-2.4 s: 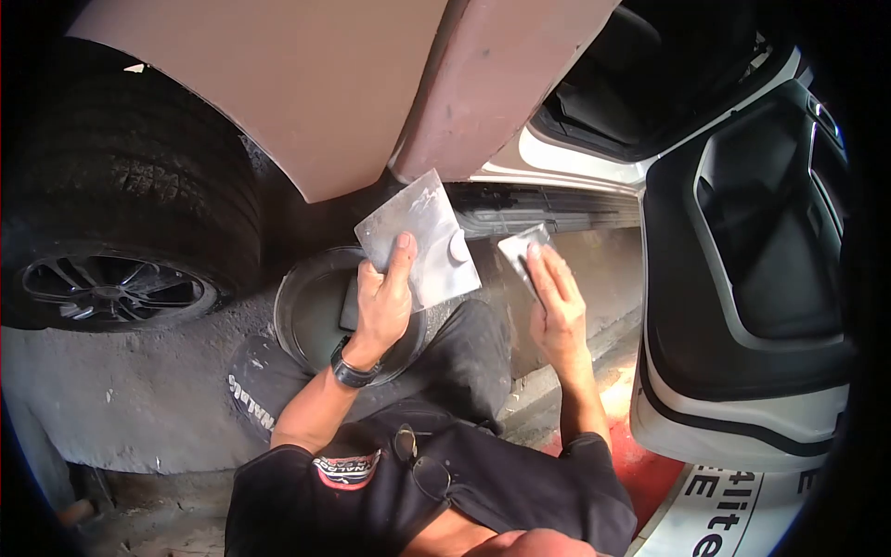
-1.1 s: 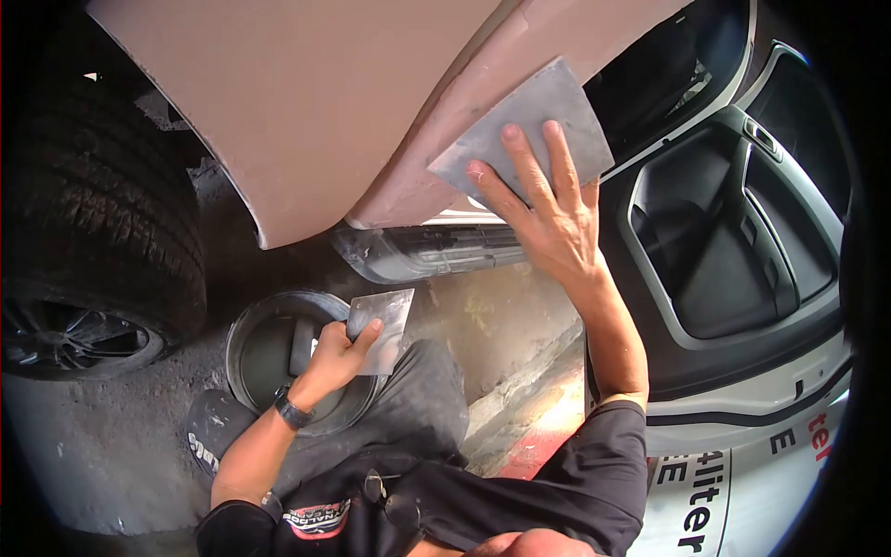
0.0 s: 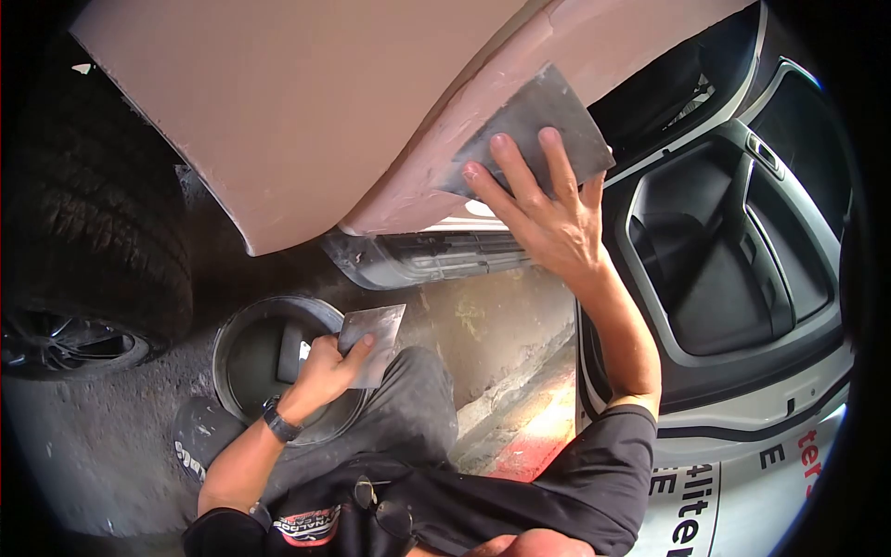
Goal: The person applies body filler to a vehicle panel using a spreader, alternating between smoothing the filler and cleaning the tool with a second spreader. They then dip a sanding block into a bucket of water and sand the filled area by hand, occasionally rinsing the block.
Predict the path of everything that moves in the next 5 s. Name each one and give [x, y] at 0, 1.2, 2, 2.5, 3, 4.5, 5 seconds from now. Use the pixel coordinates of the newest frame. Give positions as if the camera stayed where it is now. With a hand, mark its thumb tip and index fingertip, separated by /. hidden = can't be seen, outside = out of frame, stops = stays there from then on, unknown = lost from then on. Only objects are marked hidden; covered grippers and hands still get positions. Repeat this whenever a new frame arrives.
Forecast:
metal filler spreader: [370, 345] [372, 350] [371, 350] [373, 351] [367, 349] [360, 341] [325, 318]
metal filler spreader: [530, 139] [545, 149] [553, 151] [533, 132] [544, 140] [484, 282] [389, 338]
left hand: [370, 342]/[355, 365] [374, 345]/[360, 365] [373, 345]/[358, 362] [375, 347]/[360, 367] [369, 345]/[356, 362] [360, 334]/[343, 357] [310, 317]/[325, 322]
right hand: [497, 196]/[470, 164] [511, 205]/[492, 172] [521, 199]/[499, 168] [489, 200]/[468, 164] [500, 191]/[480, 164] [483, 302]/[498, 272] [400, 374]/[375, 337]

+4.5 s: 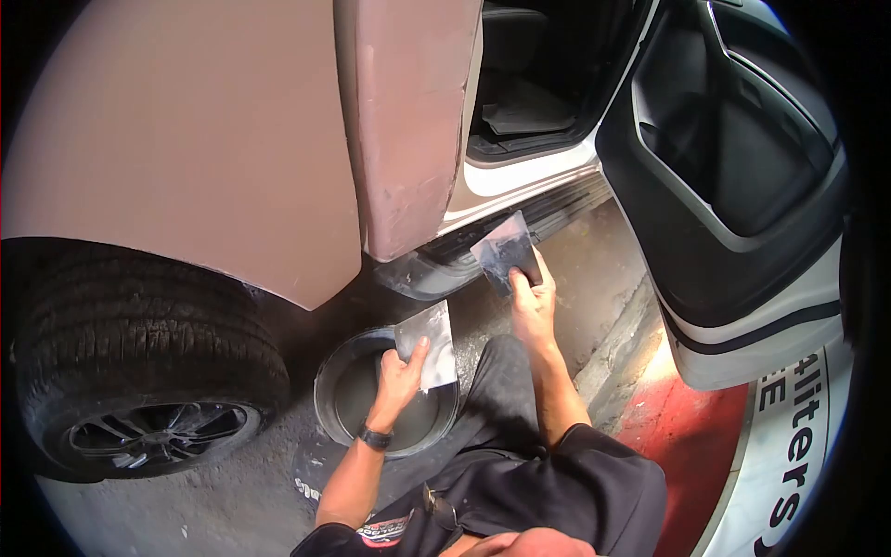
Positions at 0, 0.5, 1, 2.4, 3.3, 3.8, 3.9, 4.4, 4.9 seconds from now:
metal filler spreader: [426, 347] [378, 337] [406, 344] [379, 341] [394, 341] [392, 341] [392, 341] stops
metal filler spreader: [507, 253] [439, 335] [462, 316] [447, 328] [439, 127] [474, 129] [470, 132] [439, 112] [470, 115]
left hand: [422, 341]/[418, 366] [364, 340]/[381, 341] [388, 332]/[405, 331] [377, 343]/[394, 349] [393, 341]/[407, 345] [391, 340]/[404, 347] [392, 341]/[405, 347] [400, 338]/[410, 344] [399, 337]/[406, 336]
right hand: [514, 272]/[515, 239] [462, 363]/[424, 338] [470, 341]/[451, 316] [456, 363]/[426, 340] [456, 179]/[404, 169] [482, 177]/[437, 163] [480, 183]/[435, 169] [450, 169]/[402, 160] [470, 170]/[433, 158]

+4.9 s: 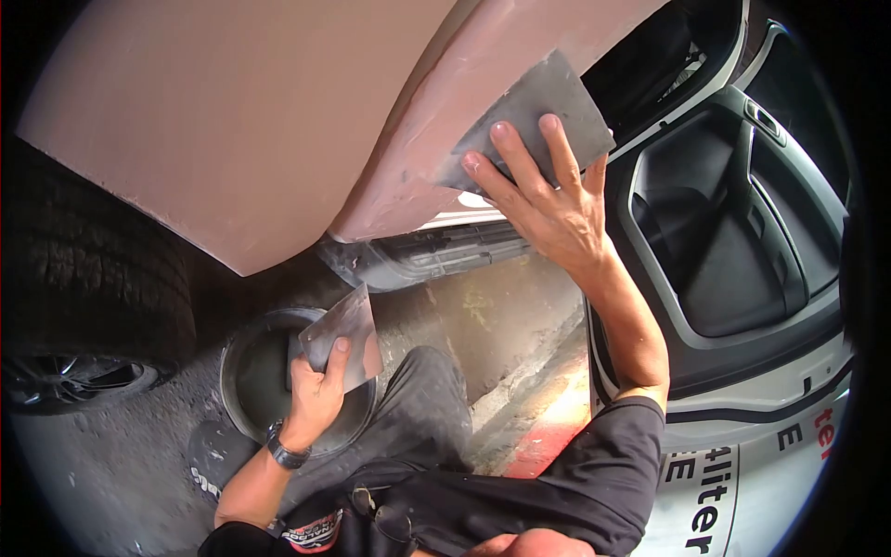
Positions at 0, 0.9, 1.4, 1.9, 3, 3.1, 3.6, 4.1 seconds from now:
metal filler spreader: [343, 341] [349, 345] [333, 347] [347, 345] [340, 343] [344, 345] [358, 355] [342, 367]
metal filler spreader: [529, 131] [551, 210] [435, 349] [527, 229] [442, 293] [469, 291] [451, 297] [464, 298]
left hand: [345, 340]/[349, 337] [352, 344]/[354, 353] [317, 346]/[330, 342] [342, 343]/[357, 347] [332, 339]/[346, 337] [338, 338]/[351, 338] [365, 351]/[363, 358] [345, 356]/[340, 360]
right hand: [494, 185]/[471, 157] [536, 249]/[518, 216] [438, 378]/[410, 350] [484, 259]/[479, 203] [464, 330]/[457, 285] [470, 314]/[483, 274] [447, 316]/[457, 288] [458, 308]/[473, 286]

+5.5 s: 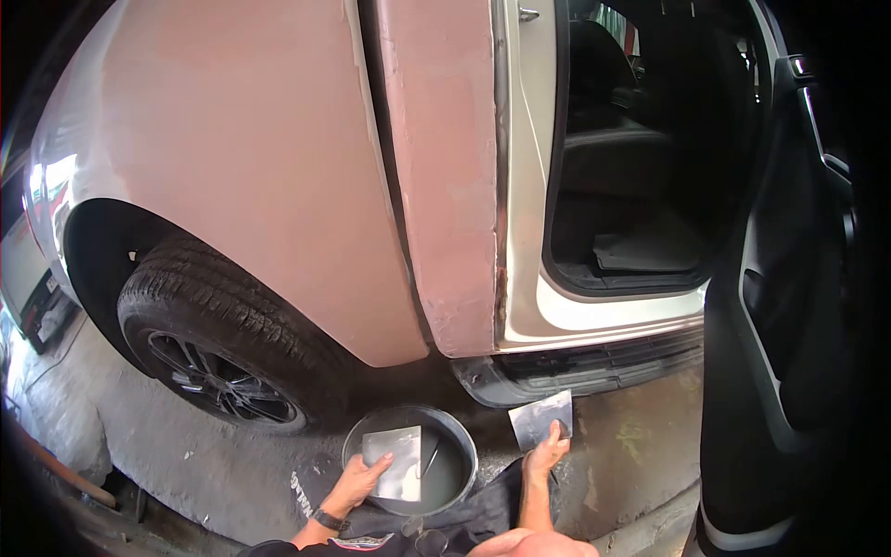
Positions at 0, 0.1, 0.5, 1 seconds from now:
metal filler spreader: [393, 462] [407, 457] [491, 449] [470, 427]
metal filler spreader: [542, 421] [551, 422] [538, 409] [572, 417]
left hand: [392, 454]/[397, 454] [406, 449]/[410, 451] [486, 439]/[501, 441] [462, 416]/[478, 420]
right hand: [555, 422]/[554, 417] [566, 422]/[565, 418] [538, 419]/[542, 408] [573, 435]/[578, 417]

